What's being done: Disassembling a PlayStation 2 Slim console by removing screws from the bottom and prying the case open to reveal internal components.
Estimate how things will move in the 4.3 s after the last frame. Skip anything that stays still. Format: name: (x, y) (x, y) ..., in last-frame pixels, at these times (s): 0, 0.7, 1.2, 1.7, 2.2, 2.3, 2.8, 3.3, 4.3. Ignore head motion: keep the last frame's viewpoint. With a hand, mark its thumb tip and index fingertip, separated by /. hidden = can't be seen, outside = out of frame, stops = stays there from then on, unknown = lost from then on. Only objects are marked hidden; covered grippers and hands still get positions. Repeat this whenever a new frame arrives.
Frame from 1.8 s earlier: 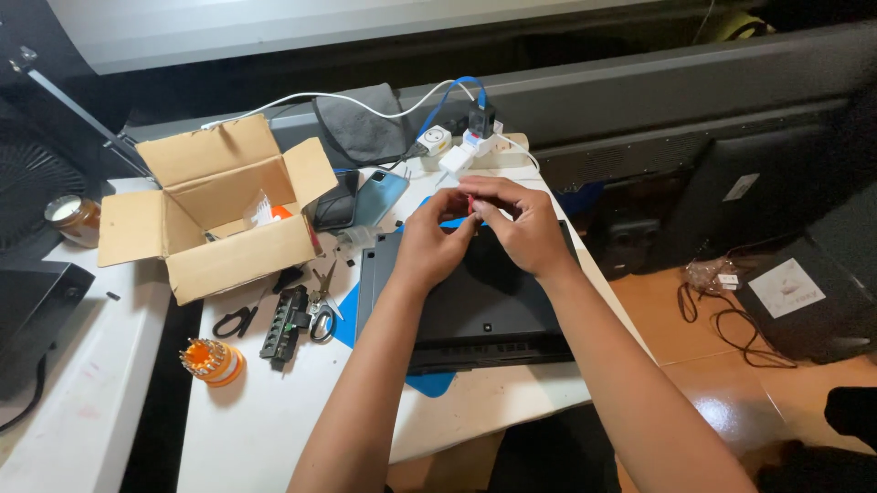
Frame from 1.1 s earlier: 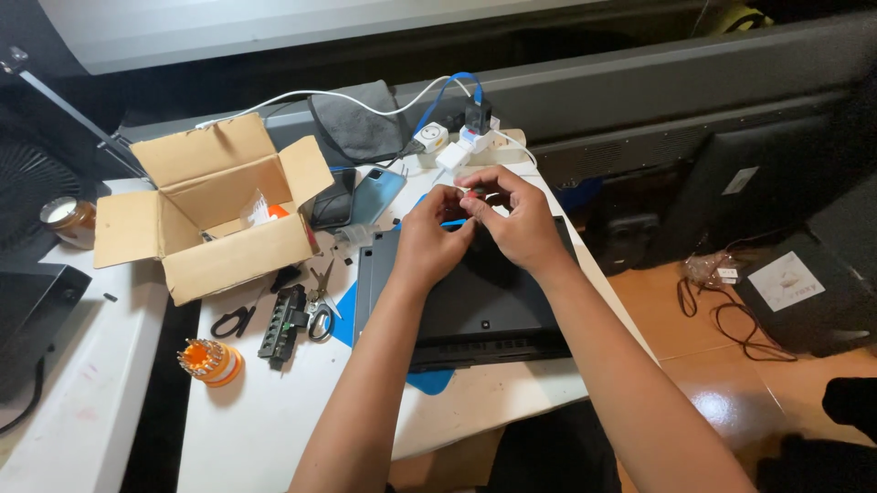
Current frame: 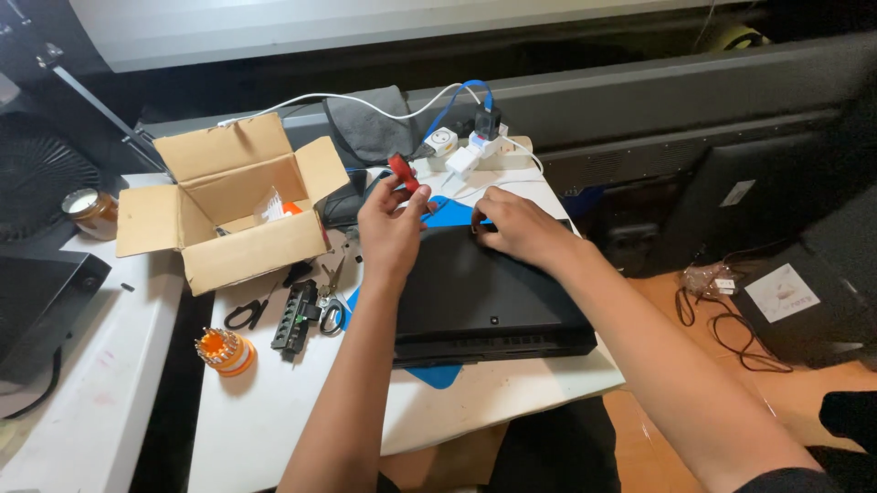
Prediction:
red-handled screwdriver: (406, 174) (335, 239) (342, 242) (344, 243) (380, 252) (407, 268) (404, 264) (405, 262) (487, 285)
left hand: (425, 189)/(412, 172) (358, 247)/(344, 235) (362, 252)/(352, 238) (365, 251)/(353, 237) (392, 262)/(380, 240) (416, 273)/(412, 255) (416, 272)/(408, 249) (415, 270)/(407, 247) (499, 308)/(495, 282)
right hand: (482, 238)/(483, 225) (474, 231)/(478, 228) (473, 235)/(470, 226) (474, 230)/(480, 229) (479, 228)/(485, 226) (475, 229)/(480, 230) (478, 234)/(479, 228) (469, 191)/(465, 188) (505, 245)/(497, 236)

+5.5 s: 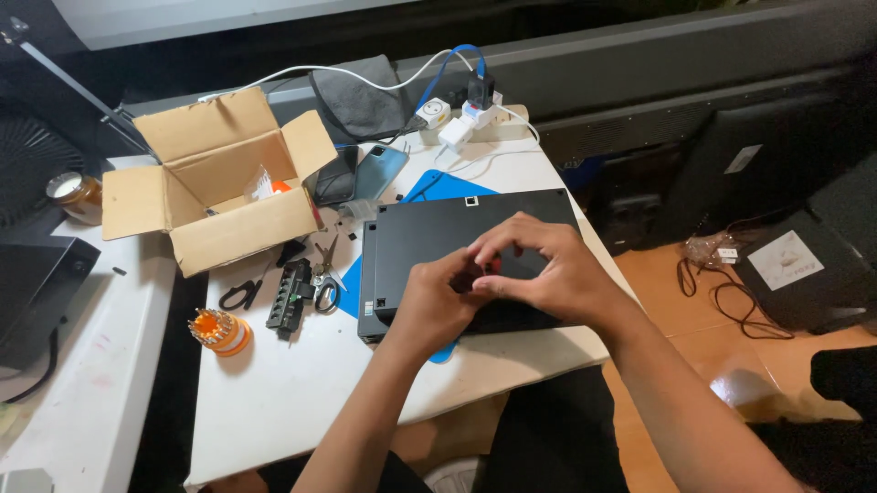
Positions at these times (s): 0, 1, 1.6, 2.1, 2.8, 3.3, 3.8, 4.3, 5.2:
red-handled screwdriver: (489, 264) (474, 259) (482, 263) (490, 261) (356, 278) (354, 281) (372, 289) (358, 282) (369, 276)
left hand: (498, 286)/(489, 279) (497, 280)/(480, 241) (503, 281)/(483, 262) (499, 278)/(496, 269) (375, 290)/(350, 255) (371, 290)/(351, 259) (378, 299)/(389, 295) (376, 297)/(369, 281) (386, 291)/(374, 268)
right hand: (478, 283)/(477, 264) (504, 279)/(501, 274) (482, 272)/(475, 258) (495, 264)/(467, 242) (460, 292)/(455, 284) (461, 294)/(455, 288) (339, 303)/(346, 279) (347, 275)/(335, 264) (357, 275)/(351, 262)

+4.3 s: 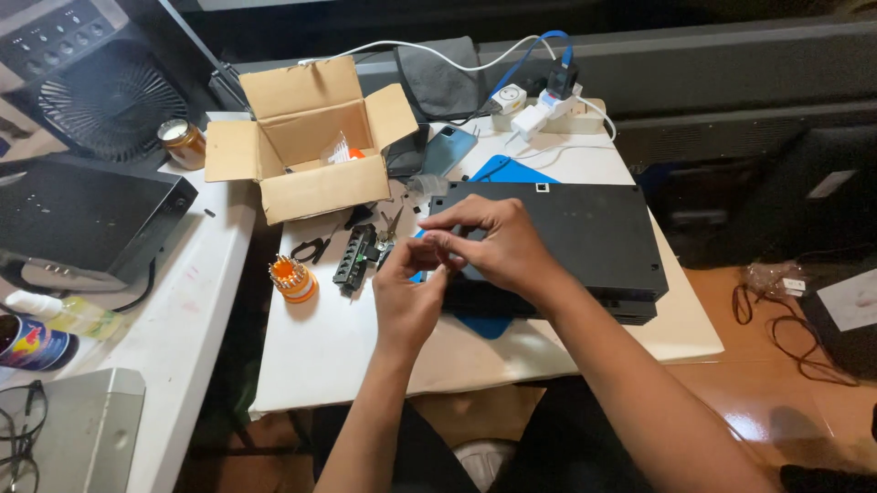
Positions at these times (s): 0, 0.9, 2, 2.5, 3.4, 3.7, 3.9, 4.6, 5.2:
red-handled screwdriver: (436, 246) (445, 243) (438, 243) (451, 237) (420, 241) (387, 239) (370, 245) (388, 252) (385, 273)
left hand: (447, 265)/(443, 248) (457, 261)/(448, 238) (447, 263)/(442, 243) (458, 255)/(457, 239) (452, 250)/(422, 252) (420, 238)/(394, 246) (400, 241)/(378, 249) (407, 259)/(401, 238) (391, 279)/(397, 270)
right hand: (430, 237)/(421, 225) (438, 238)/(436, 225) (429, 247)/(426, 231) (455, 239)/(431, 227) (450, 271)/(453, 258) (442, 269)/(445, 267) (450, 271)/(442, 270) (443, 264)/(446, 266) (439, 264)/(438, 254)

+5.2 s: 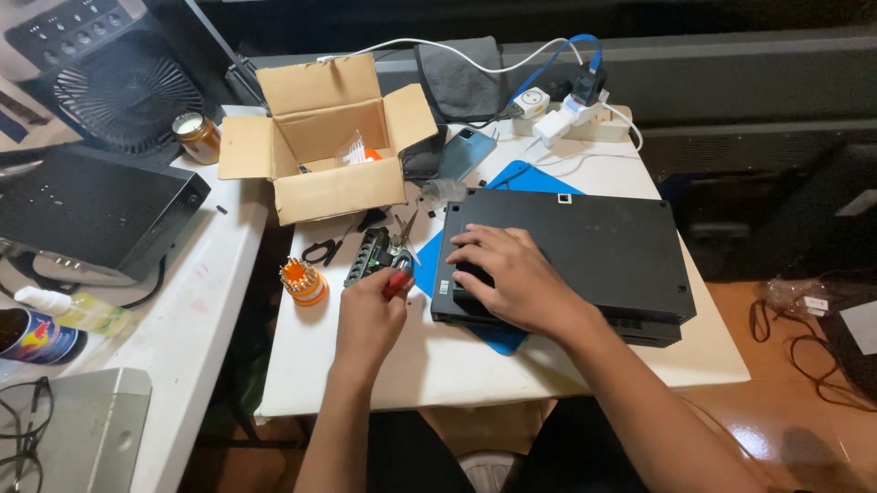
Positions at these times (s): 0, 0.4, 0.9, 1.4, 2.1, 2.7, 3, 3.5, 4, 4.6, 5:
red-handled screwdriver: (397, 281) (403, 249) (453, 166) (462, 152) (463, 158) (475, 154) (468, 154) stops
left hand: (403, 288)/(410, 278) (406, 265)/(404, 240) (457, 174)/(450, 152) (463, 172)/(474, 144) (474, 176)/(468, 157) (477, 176)/(474, 157) (473, 173)/(477, 155) (472, 172)/(475, 156) (484, 181)/(474, 162) (466, 181)/(474, 168) (474, 177)/(475, 171)
right hand: (455, 277)/(454, 266) (454, 302)/(452, 266) (459, 287)/(458, 264) (459, 154)/(462, 135) (464, 157)/(461, 137) (481, 148)/(463, 125) (470, 144)/(460, 130) (459, 153)/(451, 132) (459, 152)/(463, 136) (454, 165)/(459, 135) (459, 155)/(454, 137)

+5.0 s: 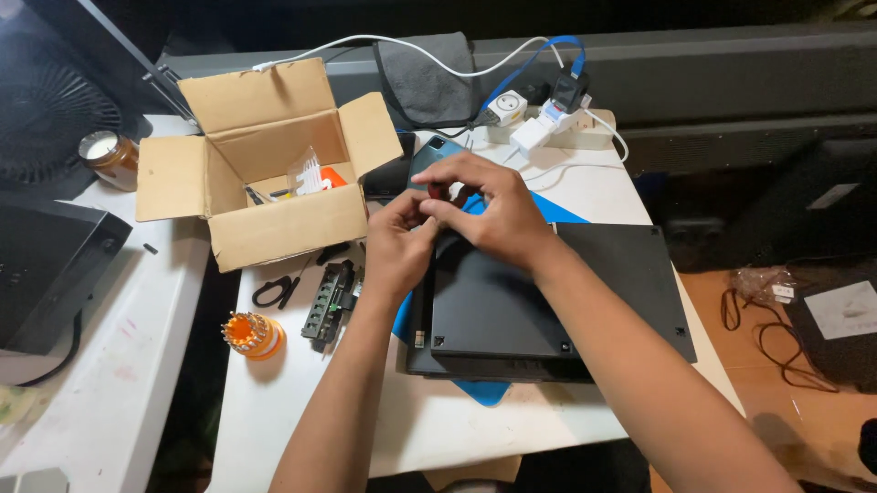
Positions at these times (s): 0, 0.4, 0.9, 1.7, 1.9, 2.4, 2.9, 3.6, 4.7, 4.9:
red-handled screwdriver: (436, 194) (441, 194) (444, 193) (389, 183) (403, 186) (396, 188) (385, 274) hidden hidden hidden
black console case cover: (552, 300) (552, 300) (552, 300) (552, 300) (552, 300) (552, 300) (552, 300) (556, 298) (558, 244) (536, 239)
left hand: (446, 212)/(446, 206) (445, 205)/(452, 195) (445, 213)/(452, 198) (417, 203)/(408, 191) (426, 207)/(417, 193) (417, 204)/(411, 189) (393, 297)/(380, 280) (481, 368)/(433, 290) (457, 318)/(399, 242) (404, 277)/(371, 236)
right hand: (427, 200)/(420, 180) (431, 188)/(413, 169) (438, 201)/(425, 177) (445, 227)/(450, 221) (443, 226)/(447, 228) (435, 230)/(442, 224) (472, 213)/(473, 211) (680, 245)/(655, 225) (703, 209)/(690, 161) (672, 197)/(676, 150)

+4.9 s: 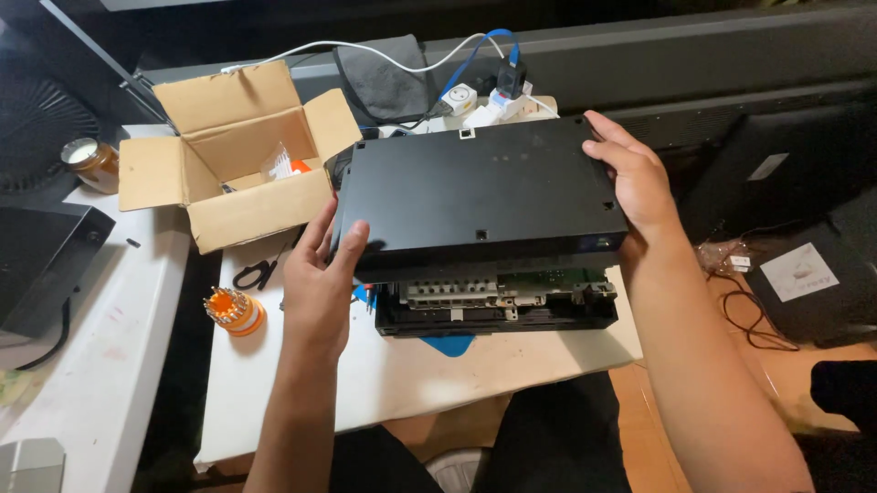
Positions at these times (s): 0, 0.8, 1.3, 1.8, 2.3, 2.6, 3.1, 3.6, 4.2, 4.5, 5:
black console case cover: (480, 199) (388, 155) (443, 161) (450, 164) (484, 172) (480, 168) (448, 138) (329, 139) (324, 160) (332, 164) (332, 164)
black controller port module: (302, 277) (302, 277) (302, 277) (302, 277) (302, 277) (307, 274) (319, 277) (322, 276) (319, 271) (441, 278) (557, 287)
left hand: (358, 225)/(330, 198) (302, 195)/(276, 176) (329, 192)/(311, 168) (318, 191)/(315, 164) (293, 236)/(300, 216) (317, 293)/(294, 276) (327, 298)/(313, 276) (329, 302)/(309, 274) (313, 292)/(304, 271) (418, 311)/(417, 282) (554, 306)/(538, 244)
right hand: (587, 152)/(589, 114) (583, 197)/(565, 183) (591, 159)/(558, 157) (583, 177)/(570, 171) (614, 195)/(611, 198) (608, 200)/(599, 195) (587, 185)/(577, 171) (433, 136)/(433, 130) (426, 174)/(444, 149) (486, 265)/(464, 238) (603, 263)/(591, 266)

